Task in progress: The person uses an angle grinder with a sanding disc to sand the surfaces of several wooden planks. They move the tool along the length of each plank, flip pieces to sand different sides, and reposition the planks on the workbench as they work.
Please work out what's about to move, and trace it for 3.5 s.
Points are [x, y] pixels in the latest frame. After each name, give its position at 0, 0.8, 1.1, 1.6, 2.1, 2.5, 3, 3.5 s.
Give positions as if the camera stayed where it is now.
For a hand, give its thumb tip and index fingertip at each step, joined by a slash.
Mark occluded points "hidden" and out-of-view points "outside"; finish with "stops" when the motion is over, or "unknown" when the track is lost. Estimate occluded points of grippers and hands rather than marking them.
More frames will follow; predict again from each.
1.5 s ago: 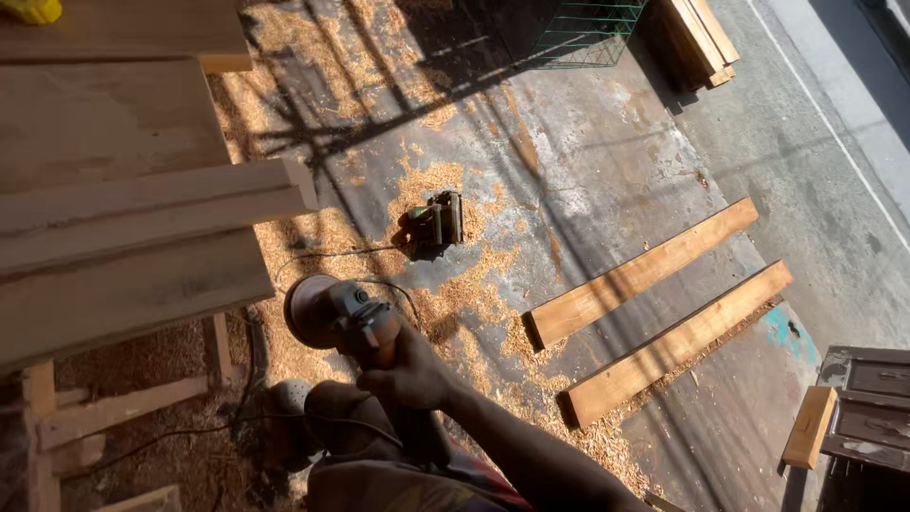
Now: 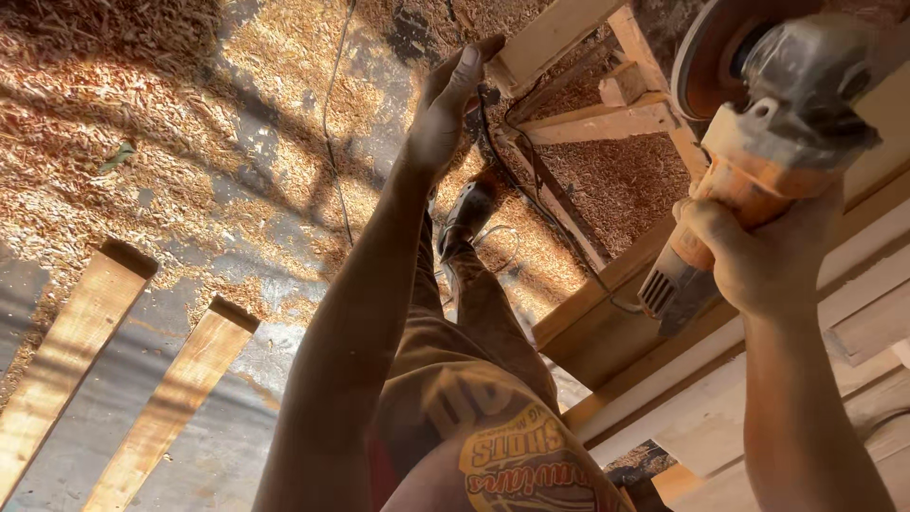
orange angle grinder with sanding disc: [754, 168] [842, 149] [789, 166] [727, 213] [686, 310] [655, 235] outside outside
left hand: [476, 48]/[503, 31] [510, 10]/[544, 40] [524, 25]/[540, 44] [522, 63]/[536, 74] [464, 84]/[482, 90] [479, 238]/[485, 198] outside outside
right hand: [703, 202]/[750, 157] [763, 216]/[812, 146] [722, 219]/[757, 176] [675, 251]/[696, 202] [648, 323]/[659, 294] [634, 224]/[645, 206] outside outside

